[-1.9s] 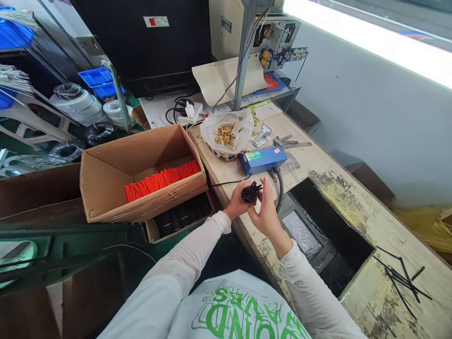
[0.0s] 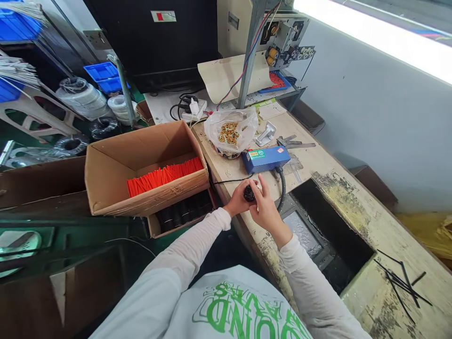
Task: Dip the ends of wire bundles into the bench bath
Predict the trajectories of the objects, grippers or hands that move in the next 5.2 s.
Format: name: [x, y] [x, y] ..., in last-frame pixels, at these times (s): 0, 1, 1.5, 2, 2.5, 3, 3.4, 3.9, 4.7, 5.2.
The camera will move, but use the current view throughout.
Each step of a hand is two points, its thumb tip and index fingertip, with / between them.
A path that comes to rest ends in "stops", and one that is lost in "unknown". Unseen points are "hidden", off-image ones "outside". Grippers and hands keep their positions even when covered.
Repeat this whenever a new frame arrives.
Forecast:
bundle of black wires: [250, 193] [251, 193] [251, 192] [251, 192] [252, 191] [252, 191] [249, 193] [250, 192] [247, 192] [240, 192]
left hand: [262, 202]/[258, 186] [258, 200]/[256, 184] [258, 200]/[256, 185] [259, 200]/[257, 185] [257, 201]/[256, 185] [257, 200]/[257, 185] [259, 201]/[257, 186] [259, 200]/[258, 184] [253, 188]/[246, 174] [246, 186]/[239, 177]
right hand: [256, 206]/[250, 179] [254, 206]/[243, 184] [254, 207]/[242, 185] [253, 206]/[239, 189] [254, 206]/[239, 189] [254, 206]/[242, 185] [255, 205]/[252, 179] [255, 206]/[258, 177] [261, 194]/[273, 166] [260, 197]/[270, 166]

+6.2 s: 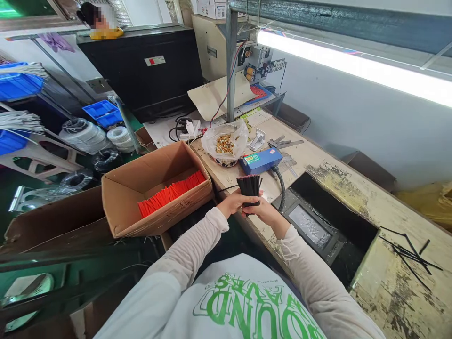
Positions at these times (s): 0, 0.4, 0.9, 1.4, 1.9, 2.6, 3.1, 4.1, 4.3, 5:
left hand: [259, 200]/[261, 196] [260, 198]/[263, 189] [256, 189]/[256, 182] [258, 189]/[257, 185] [257, 187]/[252, 185] [263, 200]/[263, 188] [256, 196]/[255, 181] [257, 196]/[254, 189] stops
right hand: [244, 210]/[244, 206] [246, 216]/[244, 210] [256, 220]/[254, 203] [252, 220]/[248, 213] [251, 212]/[260, 184] [250, 212]/[250, 208] unknown

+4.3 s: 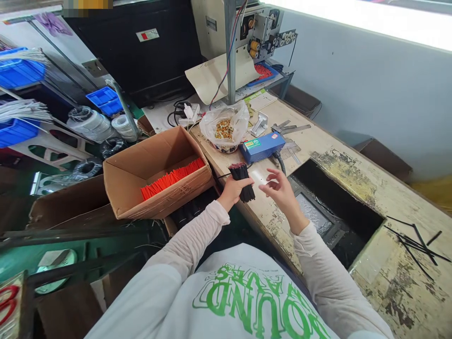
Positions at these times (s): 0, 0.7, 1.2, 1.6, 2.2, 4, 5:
bundle of black wires: [242, 182] [251, 179] [251, 180] [252, 179] [250, 179] [249, 176] [239, 177]
left hand: [254, 181]/[250, 176] [258, 182]/[253, 177] [256, 185]/[252, 177] [255, 185]/[254, 175] [257, 183]/[253, 175] [258, 182]/[252, 177] [244, 174]/[241, 168]
right hand: [256, 190]/[260, 172] [249, 190]/[251, 174] [250, 189]/[252, 174] [253, 192]/[251, 176] [258, 181]/[260, 171] [256, 189]/[238, 169] [256, 195]/[250, 179]

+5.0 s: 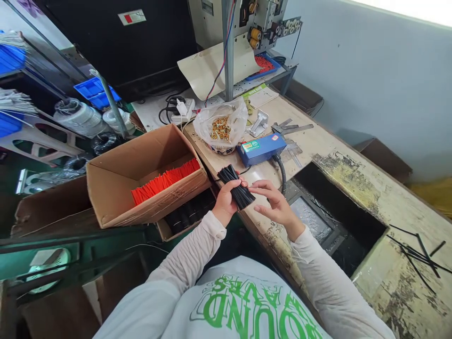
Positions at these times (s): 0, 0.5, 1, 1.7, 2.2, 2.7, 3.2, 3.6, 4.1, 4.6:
bundle of black wires: [236, 186] [240, 193] [245, 200] [246, 188] [250, 185] [252, 186] [249, 185] [248, 186] [248, 186] [253, 190]
left hand: [241, 183]/[238, 175] [245, 189]/[244, 178] [256, 201]/[253, 191] [257, 192]/[254, 190] [258, 190]/[253, 181] [257, 193]/[255, 181] [258, 193]/[254, 181] [259, 193]/[254, 180] [258, 193]/[254, 179] [268, 194]/[259, 189]
right hand: [254, 209]/[248, 191] [259, 215]/[253, 204] [258, 195]/[254, 188] [251, 201]/[256, 181] [249, 197]/[249, 181] [249, 195]/[249, 182] [260, 196]/[250, 169] [259, 196]/[243, 175] [261, 196]/[242, 176] [254, 190]/[252, 165]

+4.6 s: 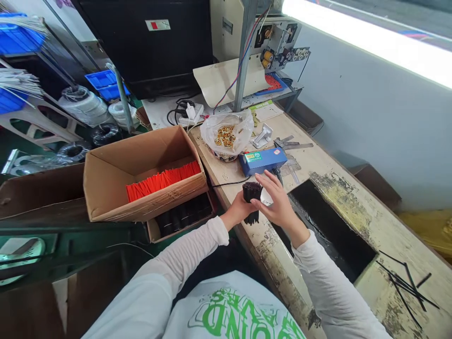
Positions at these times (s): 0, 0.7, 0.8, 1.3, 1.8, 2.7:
bundle of black wires: [252, 201] [257, 224] [258, 224] [240, 225] [160, 214] [177, 190]
left hand: [267, 206]/[258, 200] [275, 226]/[266, 218] [274, 226]/[265, 217] [253, 226]/[249, 214] [168, 207]/[168, 199] [186, 190]/[194, 172]
right hand: [253, 200]/[255, 176] [254, 208]/[246, 199] [256, 208]/[249, 192] [251, 194]/[247, 174] [225, 142]/[224, 143] [196, 167]/[202, 172]

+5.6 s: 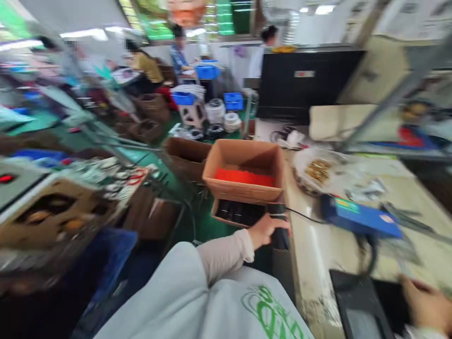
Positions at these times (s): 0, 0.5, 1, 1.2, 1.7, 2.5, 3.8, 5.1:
bundle of black wires: [279, 226] [270, 235] [285, 235] [295, 240] [302, 248] [305, 243] [317, 236] outside
thin rubber band: [278, 214] [269, 224] [285, 224] [296, 228] [303, 238] [307, 236] [311, 239] outside
thin metal scraper strip: hidden hidden outside outside [388, 321] outside hidden hidden
left hand: [289, 226]/[285, 219] [282, 238]/[279, 228] [298, 240]/[293, 227] [308, 245]/[301, 230] [316, 256]/[307, 238] [319, 255]/[312, 238] [322, 260]/[317, 251] [349, 270]/[352, 258]

